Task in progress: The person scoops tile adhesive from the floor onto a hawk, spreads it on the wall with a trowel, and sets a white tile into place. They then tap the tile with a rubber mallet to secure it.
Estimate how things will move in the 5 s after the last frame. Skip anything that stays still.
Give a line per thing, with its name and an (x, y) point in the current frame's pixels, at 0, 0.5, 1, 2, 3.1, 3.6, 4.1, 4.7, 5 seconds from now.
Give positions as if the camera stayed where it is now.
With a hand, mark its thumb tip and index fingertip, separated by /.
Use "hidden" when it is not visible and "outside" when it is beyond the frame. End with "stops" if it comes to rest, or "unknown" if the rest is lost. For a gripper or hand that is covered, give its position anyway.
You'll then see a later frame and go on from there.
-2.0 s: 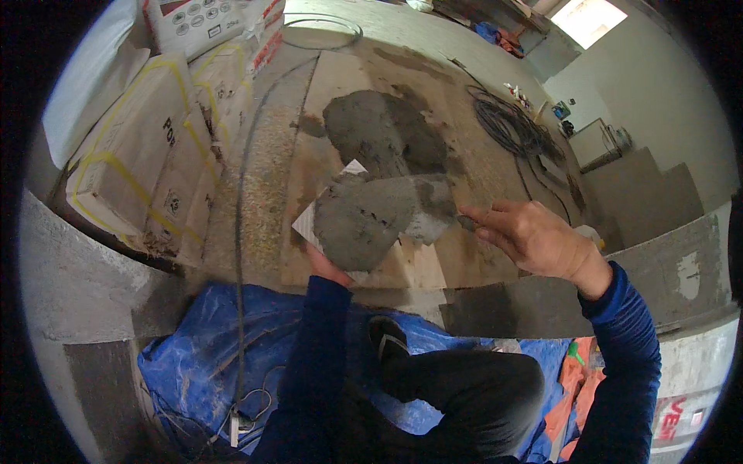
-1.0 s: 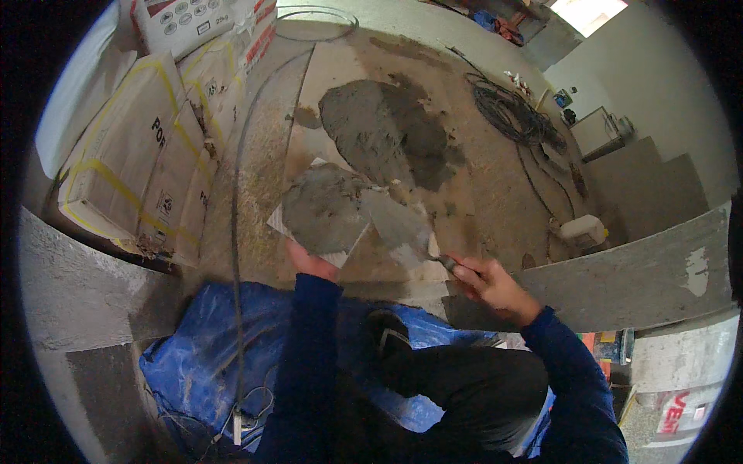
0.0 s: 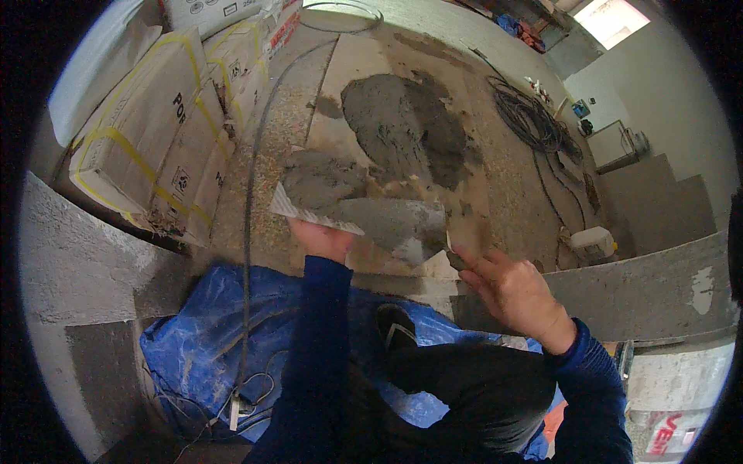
square tile coated with adhesive: (320, 193) (334, 186) (372, 200) (390, 219) (331, 208) (320, 199) (334, 195) (379, 202) (360, 206)
trowel with orange handle: (427, 240) (478, 241) (460, 180) (488, 201) (453, 211) (421, 220) (434, 199) (479, 177) (446, 167)
left hand: (288, 193)/(314, 167) (294, 184)/(323, 159) (334, 187)/(367, 171) (336, 204)/(362, 196) (280, 217)/(293, 198) (288, 205)/(304, 182) (292, 200)/(316, 176) (330, 199)/(353, 185) (315, 202)/(336, 187)
right hand: (469, 280)/(457, 251) (520, 280)/(513, 251) (494, 225)/(484, 195) (522, 213)/(516, 192) (463, 246)/(466, 227) (451, 251)/(445, 227) (455, 227)/(451, 202) (487, 203)/(499, 183) (458, 182)/(467, 180)

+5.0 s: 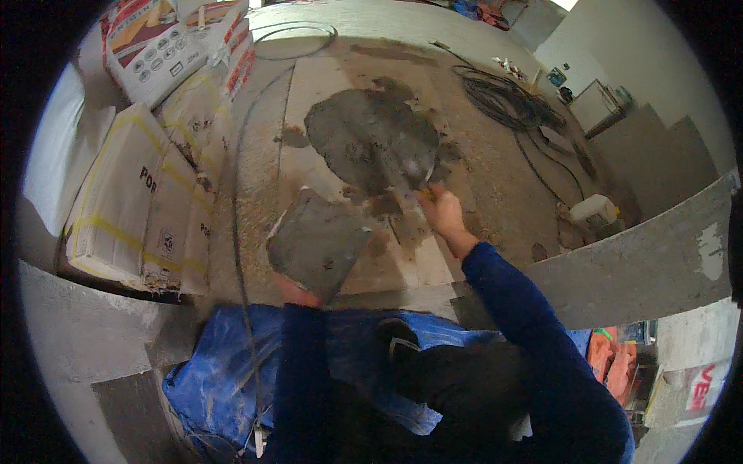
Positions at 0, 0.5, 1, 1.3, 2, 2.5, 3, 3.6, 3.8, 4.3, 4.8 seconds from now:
square tile coated with adhesive: (318, 244) (328, 178) hidden hidden hidden hidden (724, 295) (680, 291) (674, 291) (686, 296) (681, 297)
trowel with orange handle: (417, 176) (417, 216) (417, 216) (417, 216) hidden hidden hidden hidden hidden hidden hidden
left hand: (274, 249)/(292, 229) (265, 184)/(296, 154) unknown
right hand: (419, 195)/(431, 191) (437, 205)/(442, 202) unknown

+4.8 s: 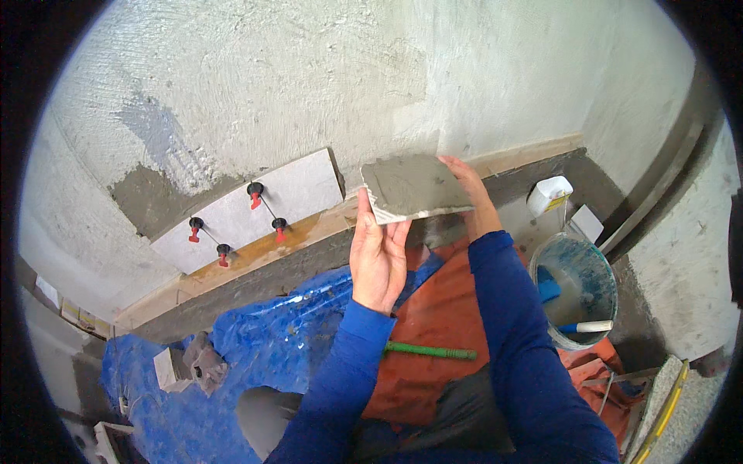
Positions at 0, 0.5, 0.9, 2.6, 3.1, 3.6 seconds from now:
square tile coated with adhesive: (414, 188) (411, 176) (409, 173) hidden (201, 172) (205, 169)
trowel with blue and white handle: (575, 328) (575, 328) (575, 328) (580, 291) (585, 274) (566, 289)
left hand: (366, 214)/(363, 188) (377, 167)/(388, 167) (386, 166)/(392, 163) unknown
right hand: (439, 157)/(430, 158) (439, 160)/(429, 161) (438, 153)/(430, 155) (581, 290)/(582, 291) (587, 283)/(587, 288) (563, 297)/(566, 299)

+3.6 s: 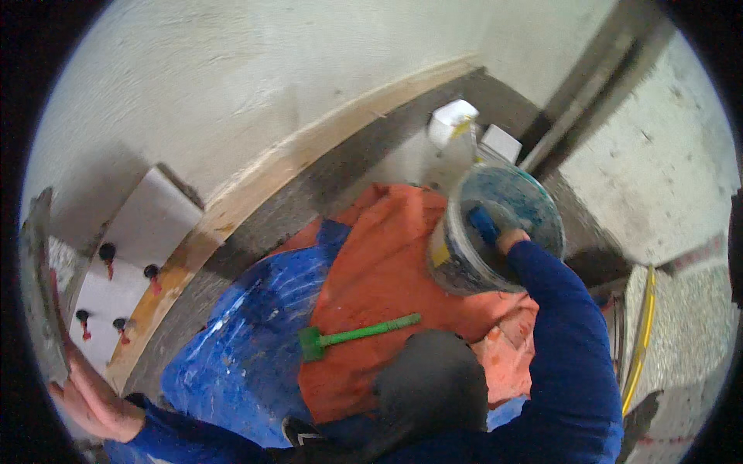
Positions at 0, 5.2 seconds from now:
trowel with blue and white handle: (499, 230) (530, 216)
right hand: (499, 241)/(503, 241) (552, 233)/(545, 215)

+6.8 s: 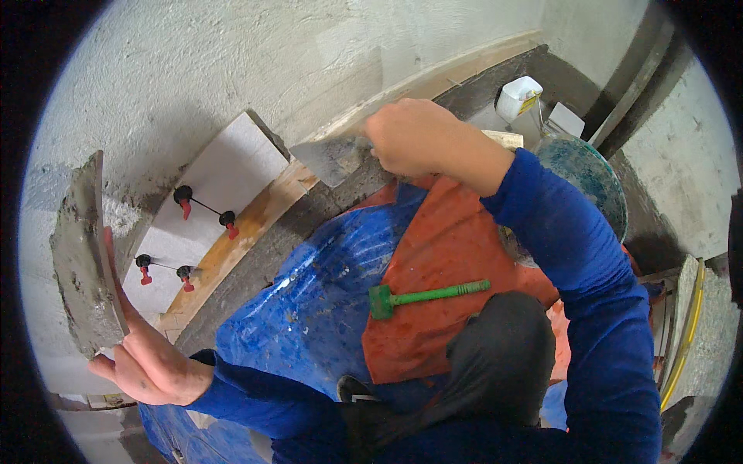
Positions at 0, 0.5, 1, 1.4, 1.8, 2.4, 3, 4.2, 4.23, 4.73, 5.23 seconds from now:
square tile coated with adhesive: (87, 255) (87, 247) (96, 227) (96, 196) (104, 145) (52, 208) hidden (88, 305) (88, 304) (85, 332) (91, 372)
trowel with blue and white handle: (358, 151) (337, 142) (348, 112) (425, 84) (418, 98) (373, 124) (352, 61) (257, 45) (261, 48) (266, 48) (246, 58)
left hand: (81, 349)/(81, 261) (77, 341)/(79, 256) (77, 319)/(95, 229) (74, 298)/(99, 196) (88, 216)/(117, 133) (36, 273)/(49, 213) unknown
right hand: (392, 152)/(391, 146) (371, 131)/(375, 124) (381, 89)/(379, 85) (448, 104)/(443, 93) (437, 132)/(432, 110) (406, 134)/(392, 121) (389, 66)/(369, 59) (301, 45)/(268, 34) (306, 50)/(274, 38) (314, 58)/(280, 39) (293, 69)/(262, 50)

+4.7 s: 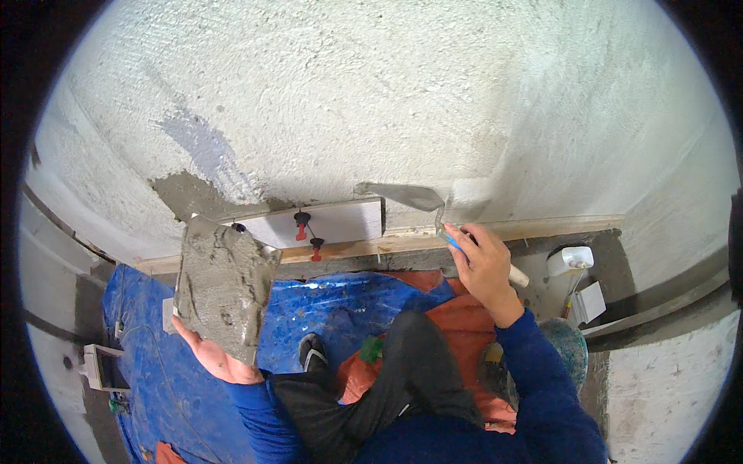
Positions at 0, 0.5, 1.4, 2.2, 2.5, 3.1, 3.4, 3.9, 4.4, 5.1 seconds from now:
square tile coated with adhesive: (225, 287) (200, 300) (247, 299) (231, 303) (260, 307) (291, 293) (244, 292) (230, 294) stops
trowel with blue and white handle: (439, 218) (426, 227) (396, 286) (387, 292) (399, 279) (414, 226) (417, 227) (404, 218) stops
left hand: (177, 322)/(189, 283) (161, 338)/(170, 301) (195, 319)/(214, 283) (178, 324)/(196, 285) (191, 319)/(218, 279) (216, 305)/(249, 269) (188, 318)/(208, 280) (181, 323)/(197, 286) stops
right hand: (455, 248)/(449, 226) (442, 261)/(437, 236) (414, 319)/(405, 295) (423, 317)/(403, 296) (427, 310)/(409, 282) (441, 260)/(431, 232) (443, 255)/(427, 228) (435, 243)/(419, 222) (442, 241)/(429, 220) (435, 243)/(420, 219)

